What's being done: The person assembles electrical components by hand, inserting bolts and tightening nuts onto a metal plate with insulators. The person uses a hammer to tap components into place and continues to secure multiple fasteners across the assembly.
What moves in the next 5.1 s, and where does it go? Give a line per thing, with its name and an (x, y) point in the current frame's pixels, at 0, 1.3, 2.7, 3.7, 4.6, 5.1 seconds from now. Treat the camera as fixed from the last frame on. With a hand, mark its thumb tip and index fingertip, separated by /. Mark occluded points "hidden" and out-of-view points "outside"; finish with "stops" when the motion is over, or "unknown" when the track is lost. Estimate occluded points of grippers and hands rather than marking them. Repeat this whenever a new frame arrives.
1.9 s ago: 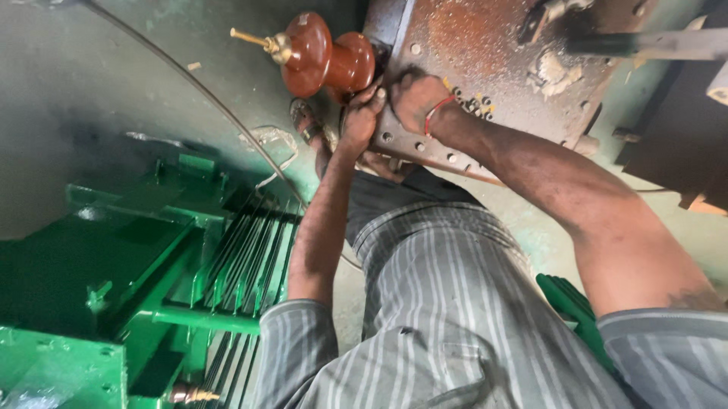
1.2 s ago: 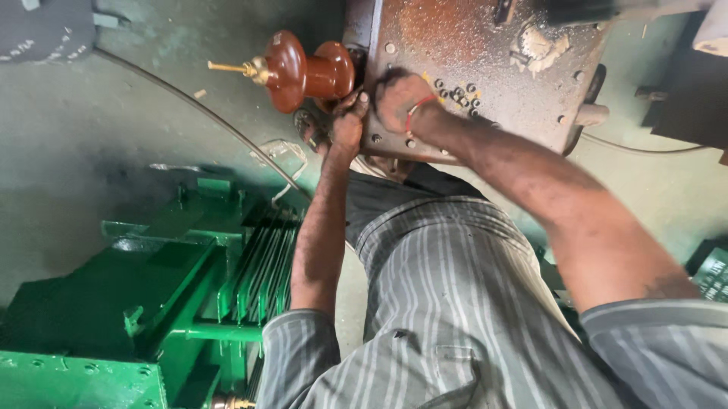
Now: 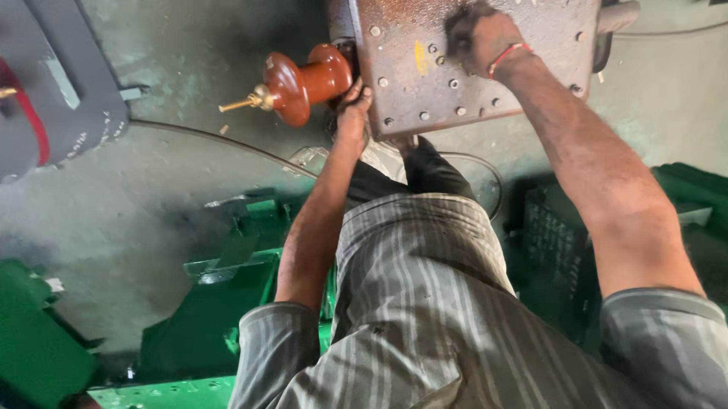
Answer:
handful of small metal nuts: (460, 41) (430, 154) hidden hidden hidden hidden
left hand: (370, 82)/(367, 67) (402, 94)/(397, 82) (408, 119)/(403, 102) (402, 118)/(397, 100) (407, 117)/(402, 98) (408, 118)/(404, 100)
right hand: (462, 49)/(457, 42) (435, 140)/(429, 135) (405, 112)/(396, 106) (397, 114)/(396, 116) (399, 118)/(397, 115) (405, 116)/(404, 121)

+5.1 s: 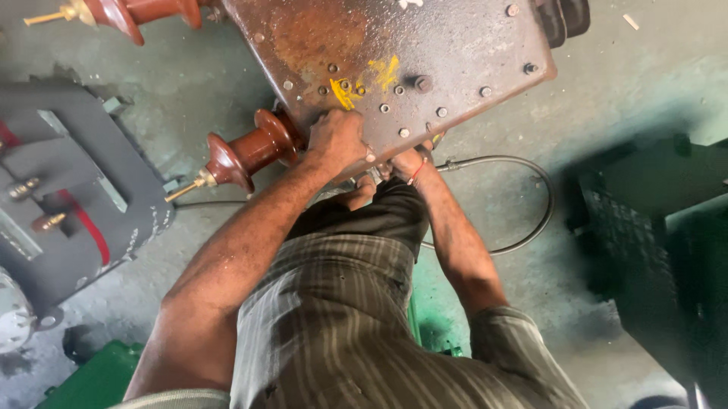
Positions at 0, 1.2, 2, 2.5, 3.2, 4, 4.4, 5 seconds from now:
handful of small metal nuts: hidden hidden hidden hidden hidden (418, 190) (421, 159) hidden
steel hex nut: hidden hidden hidden hidden hidden (413, 163) (413, 141) hidden
left hand: (367, 150)/(359, 134) (370, 150)/(359, 134) (371, 149)/(359, 129) (372, 149)/(360, 132) (371, 148)/(359, 131) (412, 177)/(411, 158) (411, 134)/(390, 114) (407, 135)/(387, 115)
right hand: (374, 146)/(377, 150) (380, 148)/(384, 152) (378, 149)/(385, 157) (384, 147)/(388, 153) (374, 146)/(380, 142) (421, 153)/(413, 154) (416, 144)/(413, 133) (416, 131)/(407, 117)

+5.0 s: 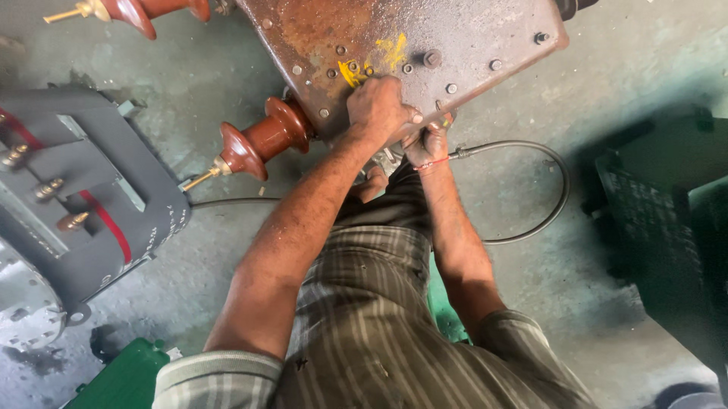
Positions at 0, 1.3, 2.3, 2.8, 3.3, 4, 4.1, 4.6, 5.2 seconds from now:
left hand: (417, 116)/(396, 98) (418, 117)/(397, 98) (417, 113)/(399, 96) (414, 111)/(397, 95) (415, 114)/(398, 99) (445, 158)/(454, 141) (453, 144)/(459, 135) (446, 95)/(414, 90) (426, 110)/(396, 113)
right hand: (426, 113)/(416, 100) (420, 112)/(410, 112) (422, 107)/(397, 106) (424, 106)/(402, 100) (433, 101)/(397, 101) (446, 153)/(434, 141) (454, 147)/(444, 140) (448, 94)/(448, 87) (432, 83)/(417, 85)

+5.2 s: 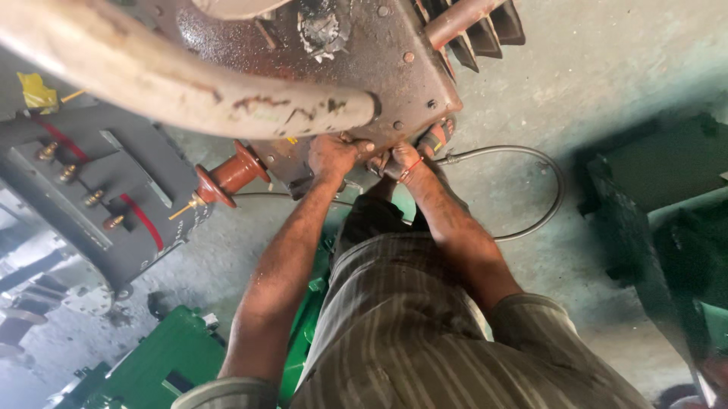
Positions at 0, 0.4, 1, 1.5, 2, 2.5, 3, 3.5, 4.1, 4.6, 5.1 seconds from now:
left hand: (371, 148)/(349, 148) (368, 148)/(347, 136) (363, 145)/(349, 133) (360, 140)/(349, 128) (367, 148)/(341, 128) (370, 147)/(352, 129) (372, 148)/(344, 137) (372, 149)/(339, 131) (372, 148)/(347, 131) stops
right hand: (375, 124)/(363, 125) (372, 130)/(364, 129) (373, 129)/(363, 129) (377, 136)/(366, 133) (369, 134)/(363, 131) (372, 139)/(358, 135) (370, 137)/(362, 138) (380, 138)/(365, 135) (377, 136)/(366, 138) (373, 140)/(361, 131) (380, 111)/(369, 108)

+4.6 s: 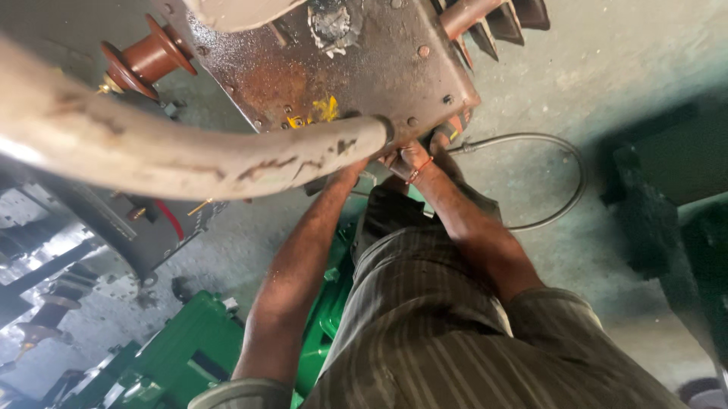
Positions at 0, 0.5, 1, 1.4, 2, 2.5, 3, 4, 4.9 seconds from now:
left hand: (386, 141)/(363, 127) (391, 135)/(365, 128) (411, 154)/(417, 144) (440, 146)/(437, 129) (420, 103)/(417, 89) (427, 94)/(425, 83) (431, 99)/(426, 83) (428, 103)/(421, 85) (427, 107)/(418, 87)
right hand: (387, 133)/(375, 123) (395, 104)/(383, 100) (446, 101)/(428, 103) (437, 116)/(424, 117) (427, 102)/(421, 86) (443, 104)/(434, 92) (452, 97)/(446, 97) (445, 104)/(439, 102) (447, 104)/(438, 100)

